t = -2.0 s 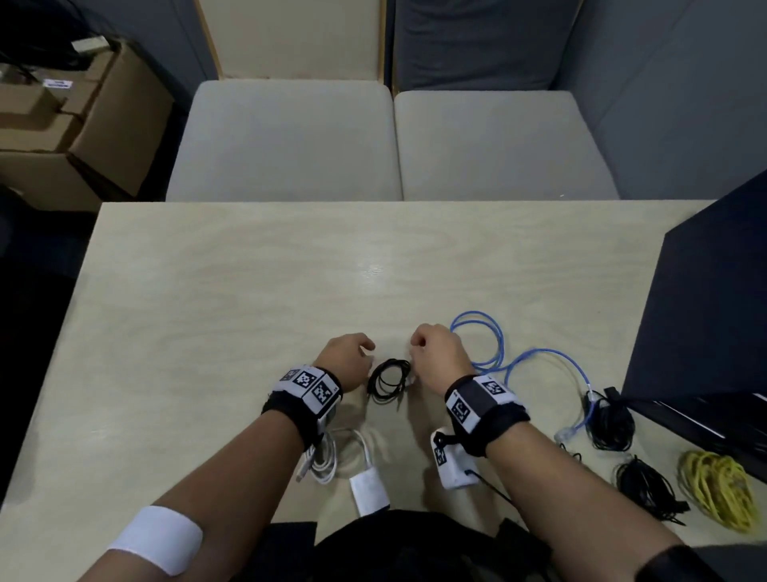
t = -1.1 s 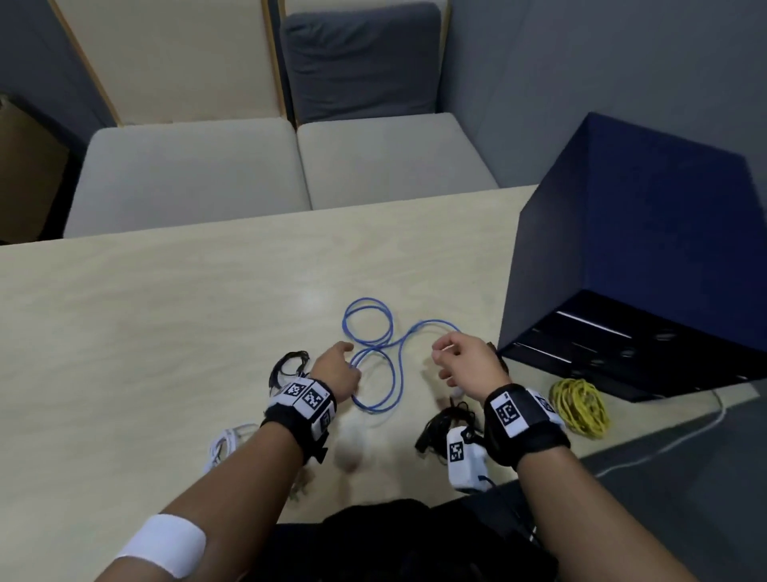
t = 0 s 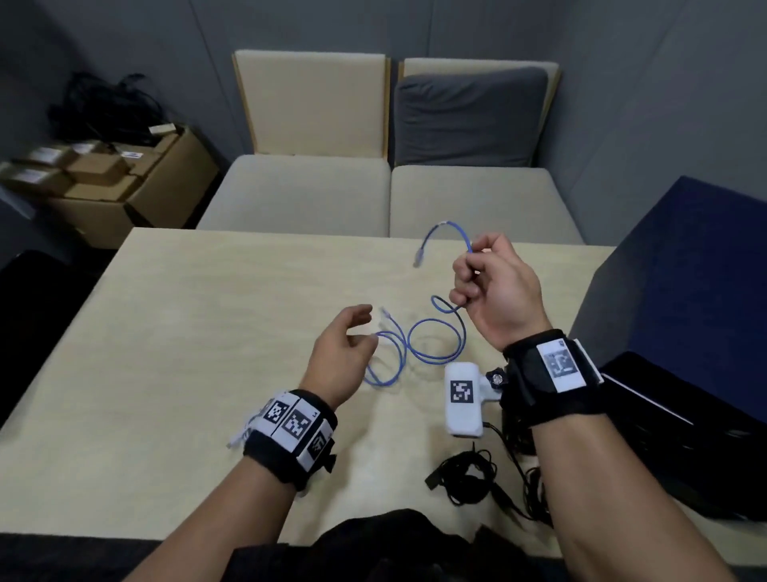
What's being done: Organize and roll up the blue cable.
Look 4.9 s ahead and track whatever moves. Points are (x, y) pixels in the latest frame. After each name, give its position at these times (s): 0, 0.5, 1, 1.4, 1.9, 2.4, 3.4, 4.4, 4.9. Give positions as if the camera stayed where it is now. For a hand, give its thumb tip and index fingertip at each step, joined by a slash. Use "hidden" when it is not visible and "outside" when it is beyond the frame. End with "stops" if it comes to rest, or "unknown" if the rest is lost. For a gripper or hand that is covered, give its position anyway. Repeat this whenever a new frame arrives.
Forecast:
blue ethernet cable: (429, 336) (366, 364) (367, 349) (337, 315) (342, 324) (377, 296) (344, 303) (347, 275) (329, 282)
left hand: (374, 334)/(374, 305) (354, 289)/(364, 317) (310, 267)/(339, 261) (295, 221)/(302, 202) (301, 230)/(303, 202) (327, 274)/(355, 287) (316, 250)/(318, 221) (332, 264)/(352, 258) (318, 236)/(309, 211)
right hand: (468, 260)/(473, 251) (395, 276)/(384, 282) (378, 267)/(371, 283) (334, 328)/(326, 330) (337, 292)/(341, 301) (394, 226)/(395, 234) (347, 316)/(339, 313) (371, 298)/(362, 302) (366, 332)/(344, 332)

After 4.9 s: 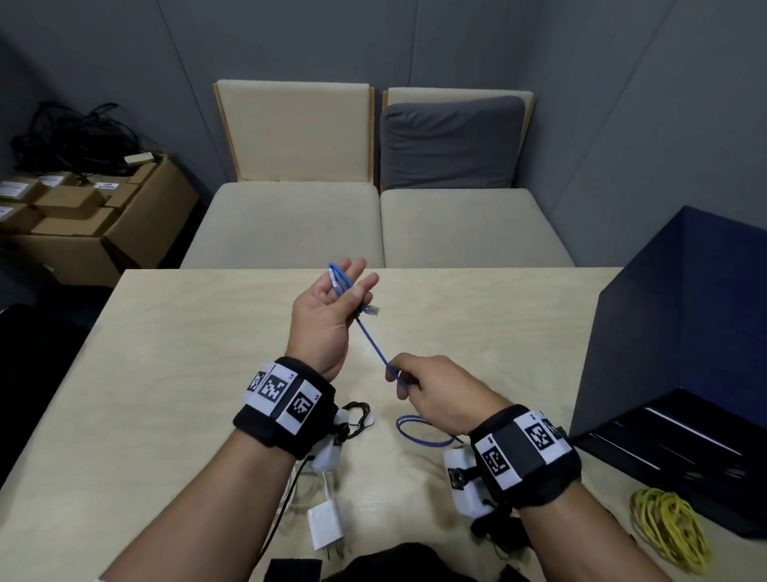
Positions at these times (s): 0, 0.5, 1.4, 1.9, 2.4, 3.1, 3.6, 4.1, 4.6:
blue ethernet cable: (366, 330) (412, 316) (360, 285) (394, 342) (378, 294) (321, 233) (435, 304) (391, 308) (357, 273)
left hand: (360, 287)/(348, 262) (363, 318)/(379, 320) (350, 271)/(366, 251) (384, 339)/(404, 353) (338, 272)/(368, 270) (315, 235)/(341, 225) (428, 304)/(460, 312) (376, 277)/(409, 289) (342, 250)/(352, 237)
right hand: (413, 383)/(389, 385) (442, 302)/(467, 323) (381, 370)/(379, 380) (433, 305)/(437, 307) (406, 348)/(418, 359) (466, 338)/(463, 345) (429, 286)/(419, 247) (453, 299)/(448, 311) (393, 378)/(398, 387)

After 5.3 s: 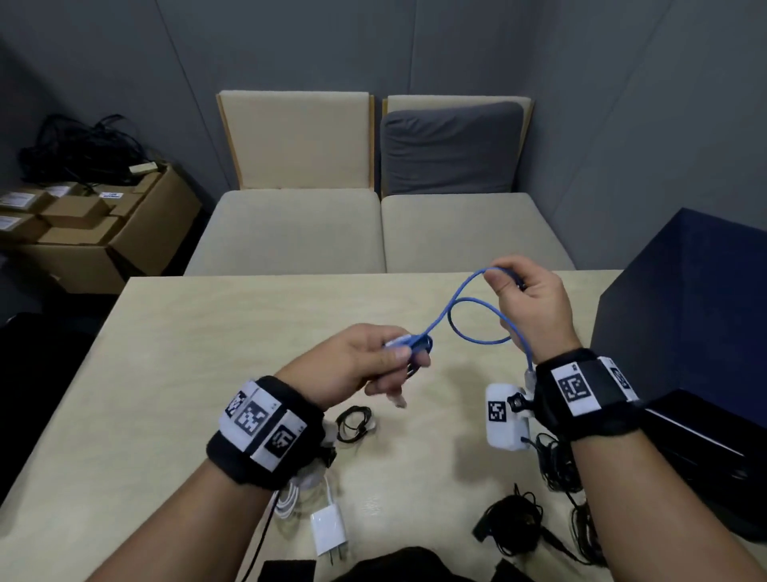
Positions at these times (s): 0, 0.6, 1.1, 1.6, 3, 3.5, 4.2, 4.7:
blue ethernet cable: (419, 343) (347, 281) (347, 291) (401, 339) (408, 355) (401, 337) (407, 344) (393, 339)
left hand: (408, 347)/(425, 363) (333, 259)/(358, 241) (365, 309)/(366, 313) (383, 324)/(403, 345) (393, 306)/(414, 352) (395, 322)/(396, 310) (400, 323)/(411, 305) (388, 319)/(397, 306)
right hand: (485, 271)/(486, 276) (419, 353)/(415, 359) (388, 397)/(390, 389) (432, 327)/(433, 332) (424, 307)/(409, 319) (413, 327)/(413, 346) (450, 319)/(439, 323) (418, 330)/(414, 325)

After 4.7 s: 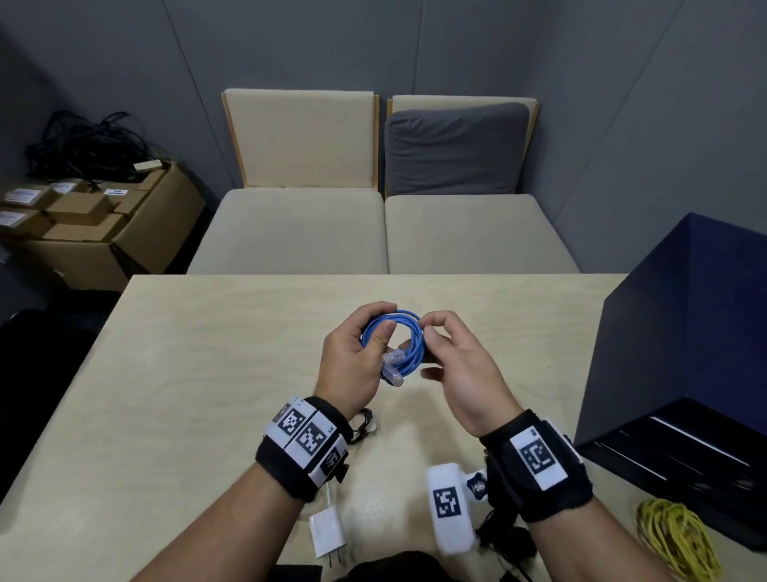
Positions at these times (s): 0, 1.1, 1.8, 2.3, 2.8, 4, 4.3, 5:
blue ethernet cable: (395, 342) (412, 353) (414, 349) (417, 349) (418, 359) (424, 337) (426, 333) (420, 338)
left hand: (391, 322)/(399, 309) (411, 332)/(418, 324) (411, 324)/(420, 321) (412, 322)/(423, 333) (407, 322)/(412, 344) (417, 335)/(425, 318) (420, 335)/(432, 314) (413, 323)/(409, 312)
right hand: (421, 333)/(416, 328) (442, 328)/(438, 332) (430, 340)/(432, 329) (431, 341)/(426, 332) (421, 353)/(410, 345) (423, 332)/(431, 330) (427, 331)/(443, 329) (433, 325)/(430, 323)

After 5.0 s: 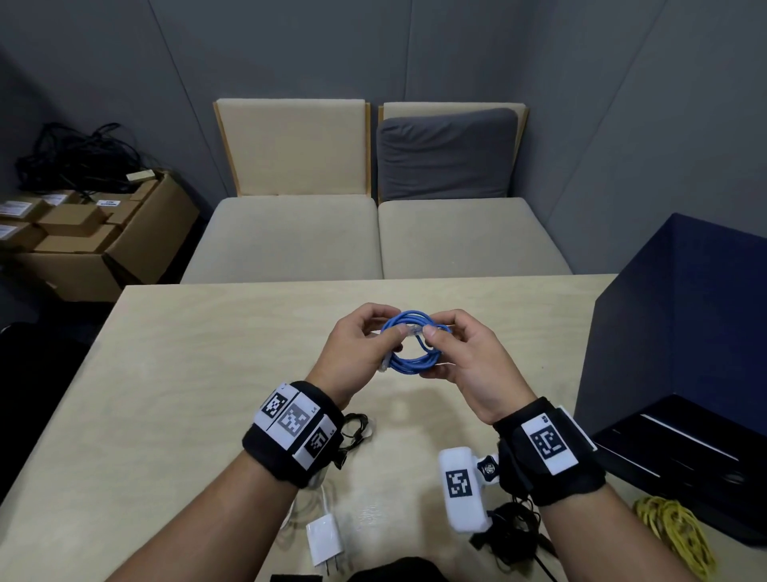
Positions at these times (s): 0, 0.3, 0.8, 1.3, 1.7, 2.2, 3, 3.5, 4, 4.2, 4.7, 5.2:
blue ethernet cable: (412, 342) (411, 353) (411, 353) (406, 356) (420, 366) (436, 356) (424, 355) (447, 346) (428, 324) (416, 323) (426, 337) (422, 348)
left hand: (405, 327)/(401, 316) (398, 336)/(400, 331) (392, 331)/(408, 324) (399, 324)/(409, 311) (411, 333)/(416, 333) (425, 330)/(429, 329) (419, 323)/(419, 322) (432, 335)/(437, 325) (407, 314)/(417, 302) (392, 301)/(415, 288) (436, 328)/(430, 306) (420, 335)/(411, 323)
right hand: (424, 329)/(421, 327) (428, 332)/(421, 338) (437, 337)/(426, 336) (414, 332)/(412, 329) (419, 322)/(419, 321) (434, 303)/(443, 304) (423, 326)/(432, 325) (457, 275)/(463, 285) (485, 289)/(476, 302) (480, 287)/(473, 293) (444, 305)/(456, 286) (433, 326)/(433, 330)

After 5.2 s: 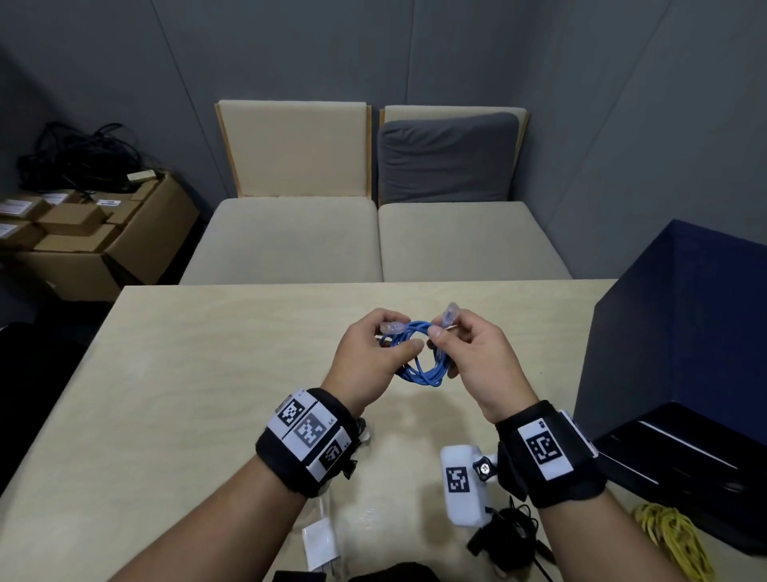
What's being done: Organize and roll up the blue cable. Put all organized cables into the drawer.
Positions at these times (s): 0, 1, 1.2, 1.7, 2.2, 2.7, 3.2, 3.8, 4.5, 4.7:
blue ethernet cable: (421, 353) (435, 493) stops
coiled yellow cable: (676, 540) (676, 540) (676, 540) (676, 540) (677, 547) (664, 548) (639, 532) outside (557, 560) (538, 549)
navy bottom drawer: (666, 500) (666, 500) (666, 500) (666, 500) (666, 500) (666, 500) (666, 500) (665, 499) (667, 527) (667, 538)
left hand: (419, 340)/(410, 328) (422, 482)/(406, 453) (410, 465)/(399, 444) (497, 512)/(495, 482) (618, 568)/(607, 530) (641, 546)/(616, 513) (618, 528)/(600, 504) (621, 573)/(618, 549) (551, 530)/(535, 505) (534, 524)/(518, 498)
right hand: (431, 331)/(431, 335) (454, 485)/(450, 476) (466, 467)/(464, 459) (554, 512)/(559, 507) (711, 569)/(724, 568) (667, 542)/(686, 553) (663, 513)/(652, 509) (647, 532)/(652, 489) outside/(647, 535) outside/(644, 556)

